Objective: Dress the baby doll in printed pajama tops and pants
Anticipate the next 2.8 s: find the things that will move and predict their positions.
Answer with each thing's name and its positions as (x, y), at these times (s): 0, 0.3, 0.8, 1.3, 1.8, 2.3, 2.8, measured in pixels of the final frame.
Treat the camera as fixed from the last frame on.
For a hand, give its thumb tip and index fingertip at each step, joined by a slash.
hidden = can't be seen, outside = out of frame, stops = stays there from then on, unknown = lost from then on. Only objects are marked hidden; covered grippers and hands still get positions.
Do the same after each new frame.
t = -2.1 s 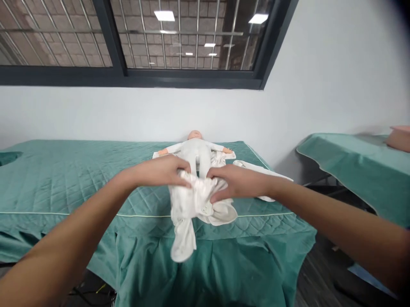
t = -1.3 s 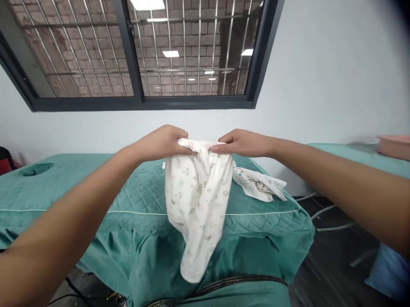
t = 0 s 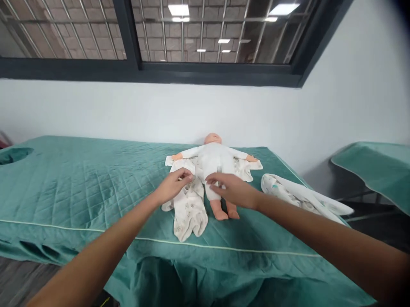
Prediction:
baby doll with white cloth body: (215, 162) (215, 161) (198, 158) (143, 153) (143, 157) stops
cream pajama pants with faint olive print: (189, 205) (185, 202) (185, 202) (185, 202) (189, 206) (218, 197) (232, 161)
cream pajama top with faint print: (242, 167) (242, 167) (242, 167) (242, 167) (213, 170) (233, 181) (236, 173)
left hand: (195, 176)/(193, 178) (210, 162)/(210, 167) (190, 149)/(195, 155) (136, 154)/(140, 164) (184, 185)/(184, 179) (230, 172)/(232, 166) (228, 156)/(225, 147)
right hand: (211, 188)/(205, 186) (221, 144)/(229, 138) (199, 134)/(203, 136) (157, 135)/(162, 134) (218, 159)/(221, 158) (242, 171)/(239, 170) (215, 183)/(213, 167)

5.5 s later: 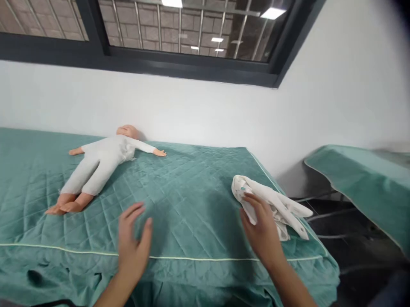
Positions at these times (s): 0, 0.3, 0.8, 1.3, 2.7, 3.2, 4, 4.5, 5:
white pajama top with teal print: (272, 217) (272, 217) (243, 198) (189, 198) (199, 200) (192, 193) (191, 183) (190, 189) (190, 189)
white pajama pants with teal print: (275, 200) (275, 200) (268, 197) (285, 184) (265, 198) stops
left hand: (149, 219)/(144, 210) (219, 193)/(219, 186) (233, 181)/(231, 185) (165, 170)/(167, 171) (150, 160)/(156, 158) (160, 165)/(158, 161) (184, 167)/(179, 155) (184, 168)/(180, 162) (123, 156)/(129, 152)
right hand: (240, 209)/(240, 198) (255, 204)/(253, 195) (243, 192)/(242, 187) (301, 169)/(297, 164) (235, 180)/(241, 184) (224, 171)/(221, 167) (199, 172)/(207, 160) (198, 172)/(205, 166) (167, 159)/(165, 151)

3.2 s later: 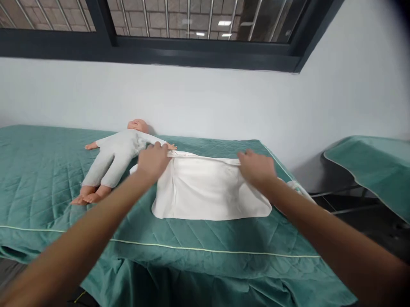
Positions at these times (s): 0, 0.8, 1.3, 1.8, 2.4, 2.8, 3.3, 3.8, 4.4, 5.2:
baby doll with white cloth body: (120, 148) (120, 148) (120, 148) (120, 148) (125, 146) (189, 156) (208, 168) (212, 168) (221, 174) (217, 172)
white pajama top with teal print: (208, 188) (205, 178) (203, 183) (203, 183) (203, 183) (203, 183) (203, 183) (181, 188) (184, 185) (185, 185)
left hand: (175, 160)/(172, 155) (197, 162)/(192, 150) (197, 163)/(192, 156) (138, 151)/(143, 147) (110, 140)/(124, 151) (173, 152)/(182, 154) (189, 166)/(190, 170) (178, 163)/(176, 163) (164, 158)/(165, 159) (182, 162)/(182, 159)
right hand: (241, 166)/(237, 162) (213, 167)/(220, 155) (211, 166)/(217, 160) (180, 153)/(177, 146) (135, 124)/(152, 120) (194, 125)/(214, 119) (213, 138)/(222, 135) (177, 158)/(181, 152) (181, 159)/(188, 158) (234, 147)/(233, 149)

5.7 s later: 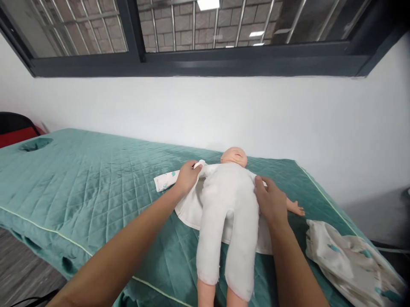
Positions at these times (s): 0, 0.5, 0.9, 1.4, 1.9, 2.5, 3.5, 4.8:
baby doll with white cloth body: (229, 198) (208, 190) (211, 193) (211, 193) (207, 195) (202, 193) (199, 193) (209, 199)
white pajama top with teal print: (193, 200) (234, 210) (229, 212) (238, 219) (243, 220) (241, 216) hidden (207, 188)
left hand: (201, 164)/(202, 168) (204, 164)/(205, 159) (204, 151)/(205, 149) (236, 166)/(239, 164) (251, 178)/(251, 173) (239, 180)/(246, 176) (240, 185)/(241, 175) (191, 188)/(195, 184)
right hand: (257, 177)/(256, 177) (232, 181)/(230, 175) (229, 185)/(228, 178) (229, 186)/(226, 178) (234, 187)/(225, 180) (254, 188)/(257, 190) unknown

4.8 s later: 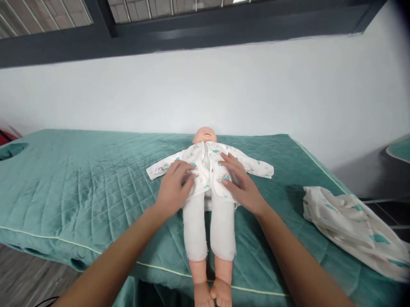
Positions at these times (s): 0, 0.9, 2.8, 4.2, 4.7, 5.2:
white pajama top with teal print: (208, 171) (207, 174) (209, 163) (206, 164) (206, 163) (211, 162)
left hand: (192, 173)/(195, 168) (179, 174)/(183, 173) (146, 148)/(143, 147) (180, 190)/(182, 183) (185, 187)/(185, 175) (178, 163)/(180, 168)
right hand: (221, 179)/(219, 163) (243, 173)/(241, 175) unknown

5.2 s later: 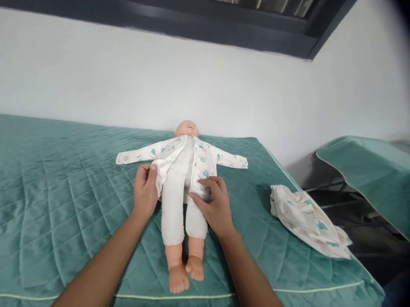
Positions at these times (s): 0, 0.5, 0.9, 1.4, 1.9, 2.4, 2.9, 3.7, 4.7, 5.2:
white pajama pants with teal print: (307, 220) (307, 220) (307, 220) (291, 219) (256, 261) hidden hidden hidden hidden hidden
left hand: (155, 166)/(157, 171) (136, 162)/(136, 170) (120, 185)/(117, 189) (172, 247)/(175, 245) outside/(262, 283) unknown
right hand: (194, 192)/(198, 183) (237, 179)/(237, 184) (248, 201)/(248, 202) (291, 227)/(288, 214) (257, 207)/(213, 214) unknown

